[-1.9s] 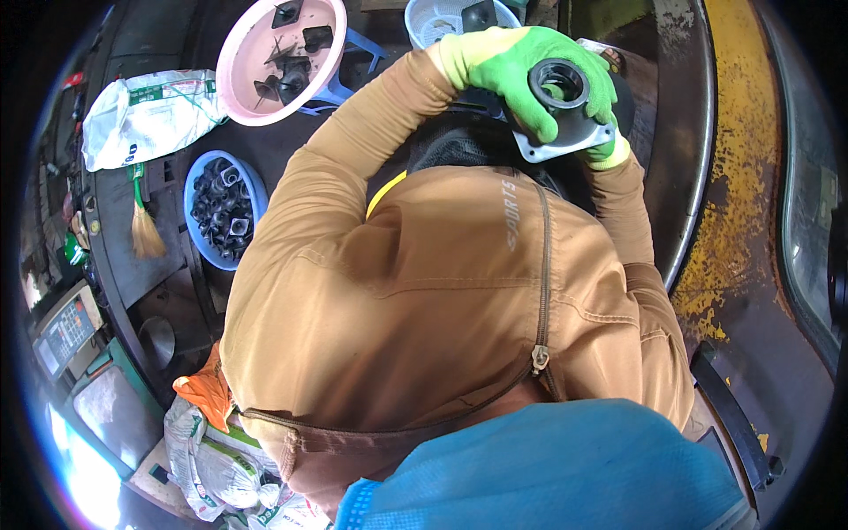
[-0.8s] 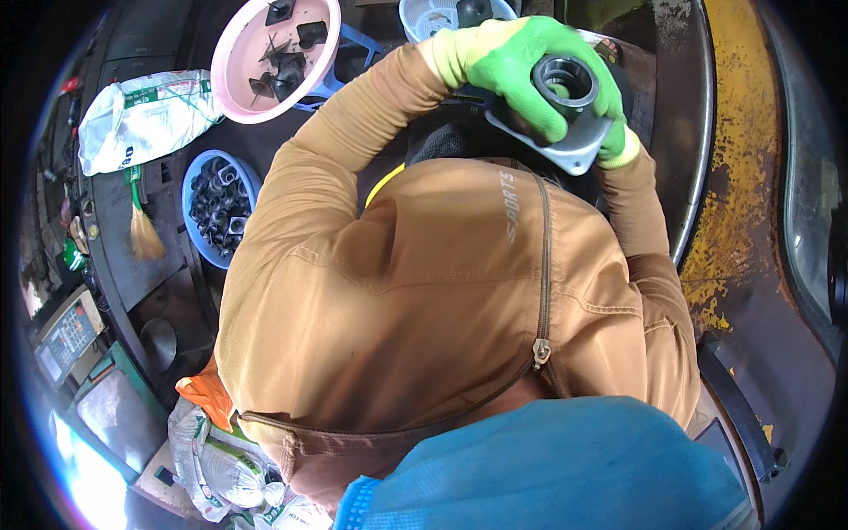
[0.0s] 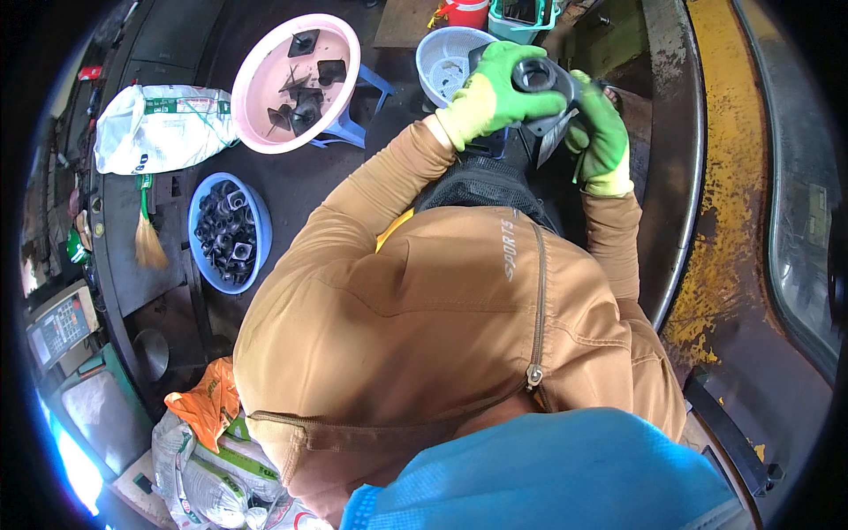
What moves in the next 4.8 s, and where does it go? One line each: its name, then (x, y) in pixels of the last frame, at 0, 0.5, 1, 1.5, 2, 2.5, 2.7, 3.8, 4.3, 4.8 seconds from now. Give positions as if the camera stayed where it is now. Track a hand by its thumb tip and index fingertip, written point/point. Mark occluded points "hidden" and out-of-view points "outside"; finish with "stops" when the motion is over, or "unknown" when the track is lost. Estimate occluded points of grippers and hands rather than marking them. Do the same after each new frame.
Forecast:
black plastic flanged funnel part: (541, 90) (501, 88) (501, 110) (499, 96) (505, 80) (524, 87) (515, 91) (332, 128) hidden hidden
green-handled trimming knife: (582, 156) (591, 79) (548, 96) (545, 103) (536, 109) (556, 176) (566, 178) (557, 123) (571, 108) (563, 122)
left hand: (539, 94)/(539, 53) (470, 38)/(526, 51) (493, 54)/(540, 88) (486, 46)/(522, 54) (498, 57)/(510, 26) (530, 107)/(542, 61) (513, 116)/(544, 89) (304, 133)/(325, 114) (218, 227)/(213, 232) (332, 107)/(344, 96)
right hand: (588, 89)/(569, 81) (582, 81)/(583, 63) (561, 108)/(552, 88) (547, 117)/(540, 97) (533, 113)/(525, 88) (541, 107)/(517, 122) (558, 102)/(538, 115) (552, 80)/(537, 83) (562, 69)/(545, 72) (562, 78)/(546, 79)

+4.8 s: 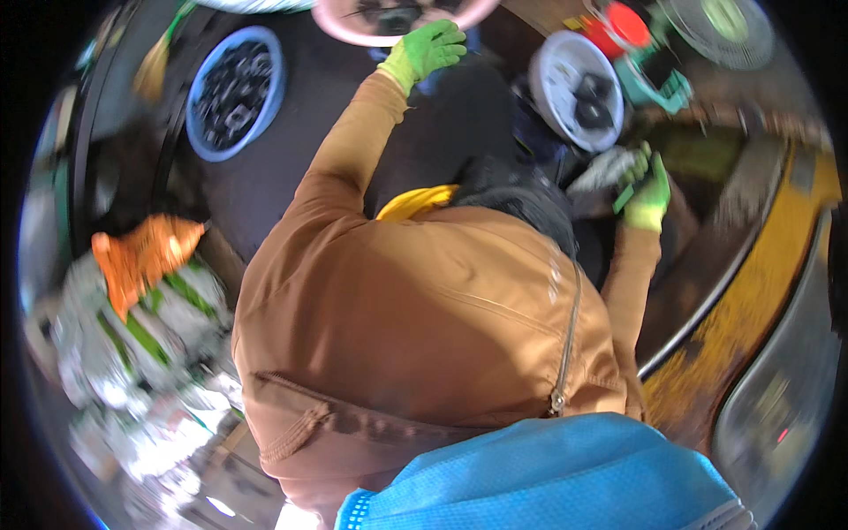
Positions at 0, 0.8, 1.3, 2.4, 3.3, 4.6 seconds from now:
black plastic flanged funnel part: (595, 87) (608, 86) (630, 137) (646, 176) (646, 198) (625, 218)
left hand: (439, 31)/(456, 28) (610, 88)/(609, 81) (635, 163)/(661, 131) (647, 201)/(669, 175) (633, 208)/(669, 210) (605, 235)/(637, 241)
right hand: (656, 156)/(642, 146) (662, 169)/(654, 161) (655, 158)/(647, 141) (614, 167)/(636, 150) (599, 182)/(641, 149) (588, 184)/(602, 154)

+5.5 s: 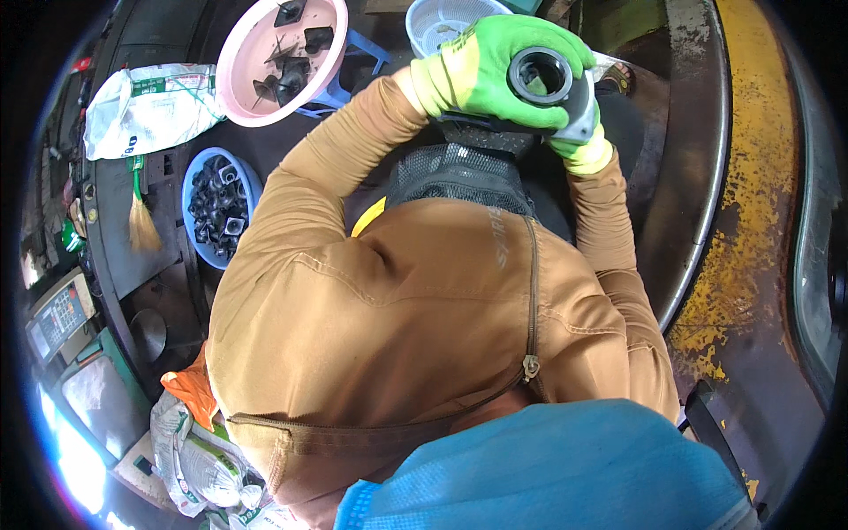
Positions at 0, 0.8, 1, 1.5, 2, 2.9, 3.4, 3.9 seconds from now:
black plastic flanged funnel part: (546, 87) (518, 58) (510, 52) (459, 73) (457, 80) (460, 40) (468, 58) (432, 104)
green-handled trimming knife: hidden (550, 115) (541, 112) (542, 57) (513, 72) (499, 61) (526, 161) (603, 149)
left hand: (557, 117)/(582, 70) (493, 41)/outside outside/(525, 13) (451, 19)/(507, 44) (450, 29)/(499, 47) (456, 40)/outside (478, 93)/(488, 43) (448, 102)/(478, 73)
right hand: (517, 101)/(526, 51) (552, 55)/(539, 39) (540, 48)/(533, 36) (553, 66)/(540, 40) (521, 78)/(507, 55) (497, 77)/(486, 53) (508, 85)/(480, 101) (632, 60)/(599, 33)

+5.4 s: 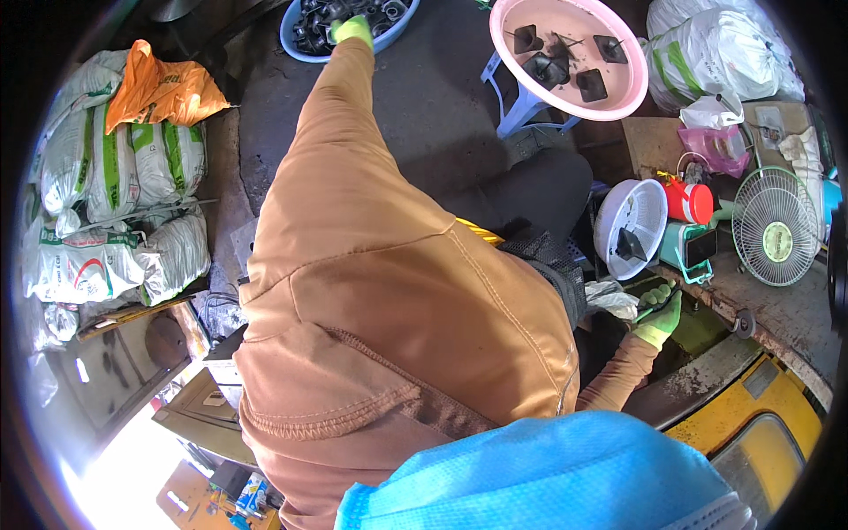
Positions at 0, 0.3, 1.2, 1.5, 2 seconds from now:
black plastic flanged funnel part: (629, 245) (629, 245) (648, 252) (666, 269) (676, 298)
left hand: (365, 36)/(366, 32) (504, 89)/(513, 89) (650, 240)/(647, 237) (665, 248)/(677, 240) (666, 318)/(696, 299)
right hand: (678, 291)/(671, 282) (674, 291)/(673, 281) (672, 308)/(672, 304) (674, 301)/(672, 288) (651, 292)/(660, 281)

